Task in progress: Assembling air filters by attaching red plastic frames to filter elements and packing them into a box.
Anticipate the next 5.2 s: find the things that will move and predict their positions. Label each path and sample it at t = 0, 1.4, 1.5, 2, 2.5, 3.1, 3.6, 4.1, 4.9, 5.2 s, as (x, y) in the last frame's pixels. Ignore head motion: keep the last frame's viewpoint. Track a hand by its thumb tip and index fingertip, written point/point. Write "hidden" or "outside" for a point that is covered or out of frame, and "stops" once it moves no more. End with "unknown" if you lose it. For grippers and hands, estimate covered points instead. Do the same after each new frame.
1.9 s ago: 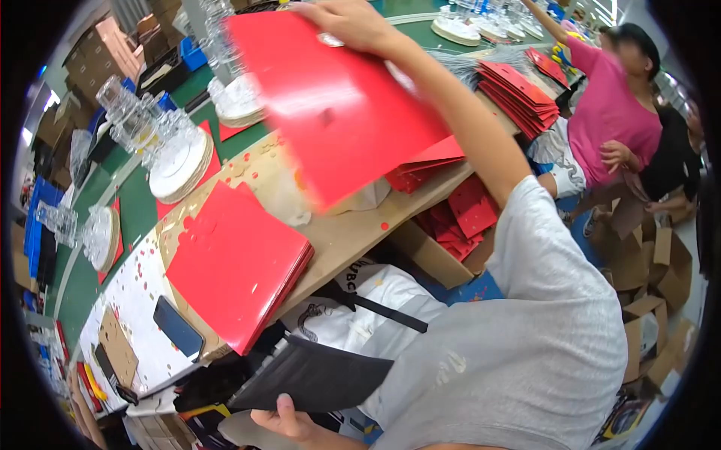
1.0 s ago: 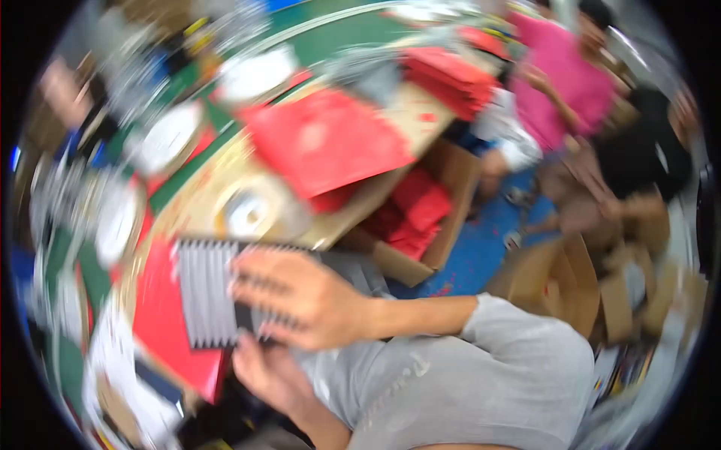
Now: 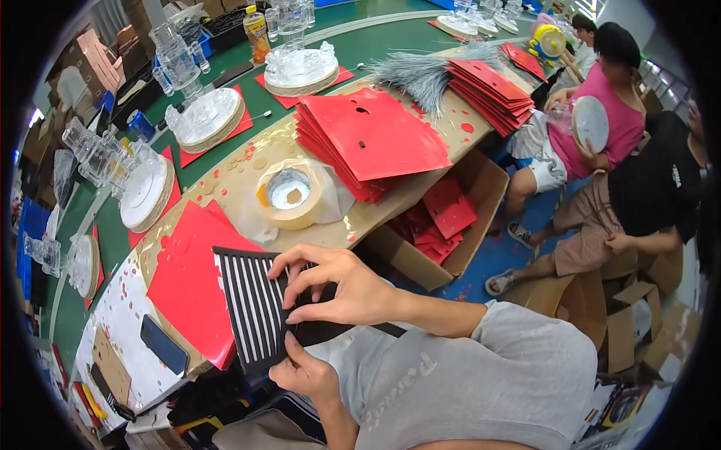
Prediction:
black foam sticker sheet: (274, 306) (271, 366) (269, 365) (273, 366) (275, 366) (278, 368) (290, 378) (302, 358) (303, 279) (339, 285)
glossy red cardboard sheet: (197, 279) (197, 279) (197, 279) (213, 274) (207, 277) (210, 278) (150, 258) (383, 121) (386, 128) (386, 128)
small black foam pad: hidden (208, 316) (206, 316) (206, 316) (204, 317) (207, 317) (159, 314) (372, 130) (373, 136) (373, 136)
left hand: (287, 333)/(282, 319) (258, 367)/(235, 348) (256, 367)/(236, 349) (256, 363)/(233, 345) (256, 363)/(238, 345) (257, 364)/(239, 347) (274, 392)/(254, 371) (282, 376)/(262, 350) (260, 320)/(255, 310) (301, 311)/(278, 289)
right hand: (299, 318)/(292, 305) (206, 311)/(205, 303) (189, 285)/(184, 276) (178, 245)/(165, 222) (167, 244)/(161, 223) (174, 248)/(161, 228) (130, 177)/(113, 165) (366, 64)/(355, 60) (307, 304)/(289, 255) (322, 298)/(306, 263)

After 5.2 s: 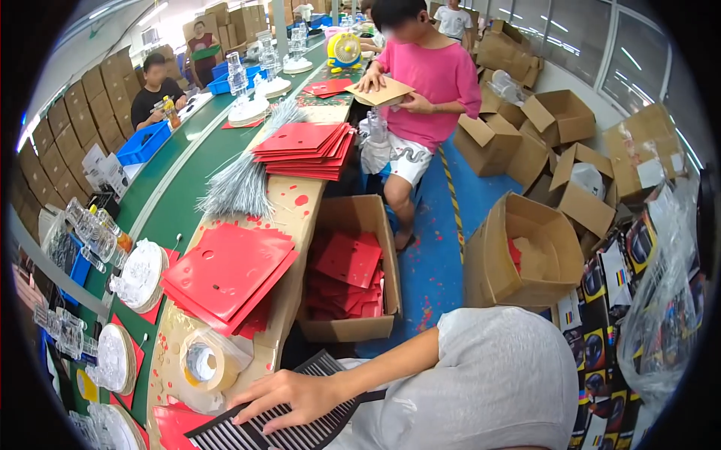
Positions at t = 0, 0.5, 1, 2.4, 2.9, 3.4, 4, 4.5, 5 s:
black foam sticker sheet: (282, 414) (269, 429) (256, 436) (256, 439) outside outside outside outside outside
left hand: (275, 446)/(252, 440) outside/(251, 439) outside/(248, 440) outside outside outside outside outside outside
right hand: (272, 433)/(238, 419) (261, 413)/(240, 406) (266, 427)/(237, 421) outside outside outside outside outside outside

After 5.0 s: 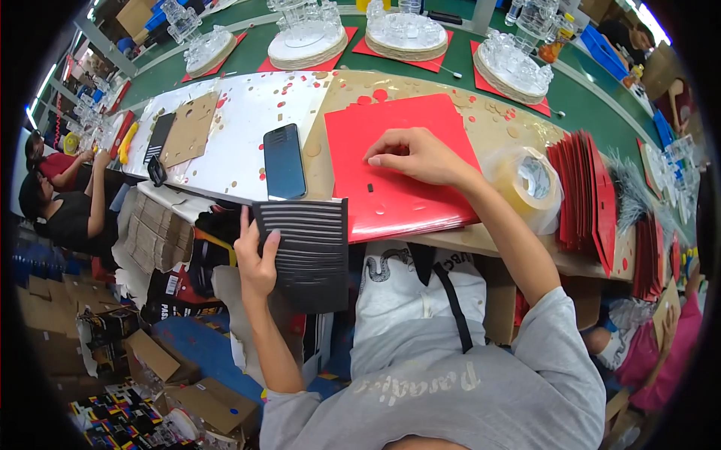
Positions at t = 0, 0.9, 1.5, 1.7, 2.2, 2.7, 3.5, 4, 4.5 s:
black foam sticker sheet: (304, 253) (287, 242) (289, 243) (289, 242) (286, 248) (394, 274) (405, 264) (412, 268) (409, 289)
glossy red cardboard sheet: (400, 169) (400, 169) (400, 169) (400, 169) (400, 169) (398, 172) (403, 159) (423, 145) (615, 163)
small black foam pad: (370, 188) (370, 188) (370, 188) (370, 188) (370, 188) (370, 188) (370, 188) (400, 184) (610, 161)
left hand: (275, 232)/(274, 210) (260, 216)/(262, 188) (260, 214)/(264, 196) (260, 212)/(261, 184) (254, 229)/(257, 201) (372, 275)/(374, 246) (386, 254)/(385, 225) (385, 265)/(383, 238) (370, 289)/(375, 251)

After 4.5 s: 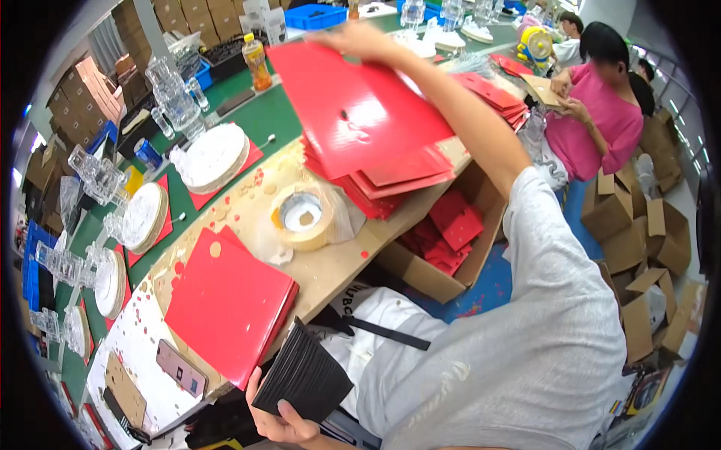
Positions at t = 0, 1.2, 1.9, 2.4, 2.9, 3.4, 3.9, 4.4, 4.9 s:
black foam sticker sheet: (304, 377) (289, 285) (287, 287) (324, 368) (281, 355) (281, 354) (284, 352) (285, 351) (295, 448)
glossy red cardboard sheet: (355, 107) (378, 141) stops
glossy red cardboard sheet: (229, 306) (229, 306) (229, 306) (229, 306) (229, 306) (235, 303) (227, 300) (231, 303) (213, 242)
small black foam pad: (344, 115) (349, 165) hidden hidden hidden hidden hidden hidden hidden
small black foam pad: hidden hidden hidden hidden (222, 345) (222, 342) (221, 344) (222, 345) (211, 289)
left hand: (279, 402)/(258, 379) (293, 309)/(279, 293) (331, 340)/(317, 334) (322, 391)/(306, 386) (282, 382)/(277, 383) (283, 380)/(277, 381) (282, 379)/(275, 376) (281, 379)/(275, 377) outside/(254, 439)
right hand: (318, 55)/(324, 44) (316, 299)/(293, 278) (336, 342)/(325, 321) (242, 269)/(231, 262) (221, 342)/(222, 333) (186, 269)/(177, 258) (190, 280)/(177, 254) (176, 263)/(177, 258) (166, 139)/(177, 129)

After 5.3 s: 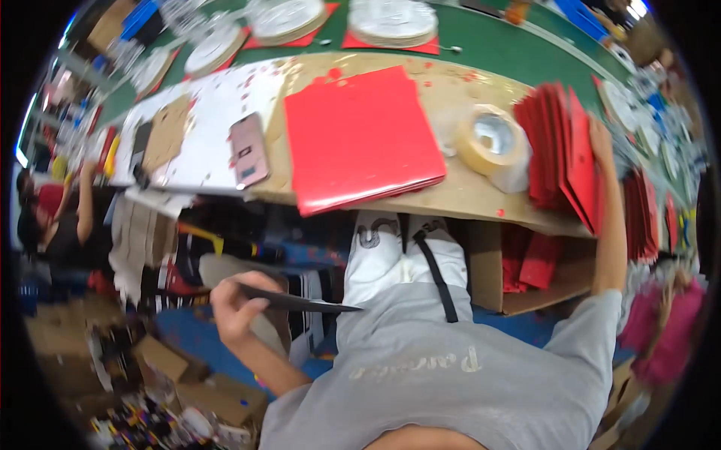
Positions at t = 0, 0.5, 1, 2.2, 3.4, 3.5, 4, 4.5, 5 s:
black foam sticker sheet: (295, 301) (429, 242) (432, 261) (391, 199) (431, 202) (423, 217) (399, 244) (363, 233) (358, 228)
left hand: (261, 305)/(260, 281) (389, 259)/(383, 243) (252, 141)/(210, 130) (379, 222)/(372, 200) (413, 254)/(406, 239) (416, 251)/(404, 238) (371, 268)/(365, 250) (342, 241)/(333, 236) (341, 234)/(332, 222)
right hand: (590, 116)/(588, 115) (452, 286)/(445, 227) (440, 279)/(440, 259) (381, 227)/(388, 203) (419, 256)/(426, 253) (421, 259)/(431, 254) (359, 122)/(364, 115) (315, 162)/(316, 154) (321, 160)/(322, 155)

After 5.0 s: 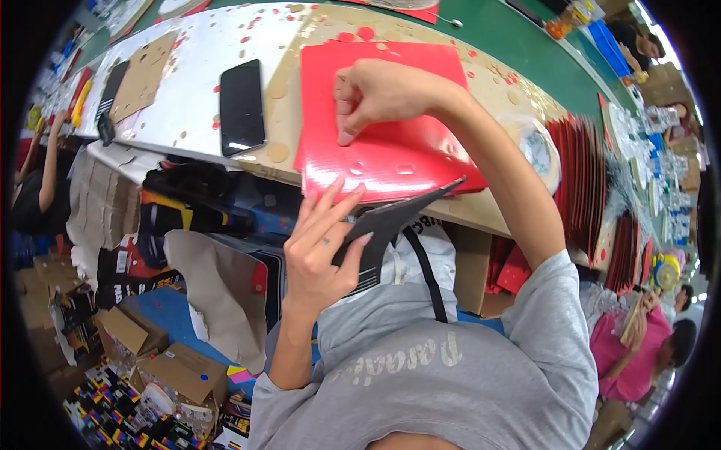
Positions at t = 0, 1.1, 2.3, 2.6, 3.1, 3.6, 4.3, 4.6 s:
black foam sticker sheet: (383, 234) (396, 240) (389, 241) (387, 248) (379, 296) (450, 258) (480, 225) (484, 239)
glossy red cardboard sheet: (385, 126) (391, 99) (394, 105) (397, 108) (623, 180) (601, 199) stops
small black foam pad: (342, 143) (360, 137) (339, 141) (338, 149) (605, 175) (597, 213) hidden hidden
left hand: (360, 237)/(353, 221) (375, 236)/(372, 230) (357, 230)/(353, 225) (353, 235)/(355, 217) (347, 306)/(350, 256) (420, 251)/(418, 203) (456, 252)/(454, 213) (454, 274)/(460, 240)
right hand: (350, 139)/(350, 132) (425, 24)/(413, 14) (407, 17)/(397, 5) (410, 10)/(397, 7) (679, 125)/(663, 133) (624, 145)/(622, 146) (482, 252)/(500, 237) (483, 256)/(503, 239)

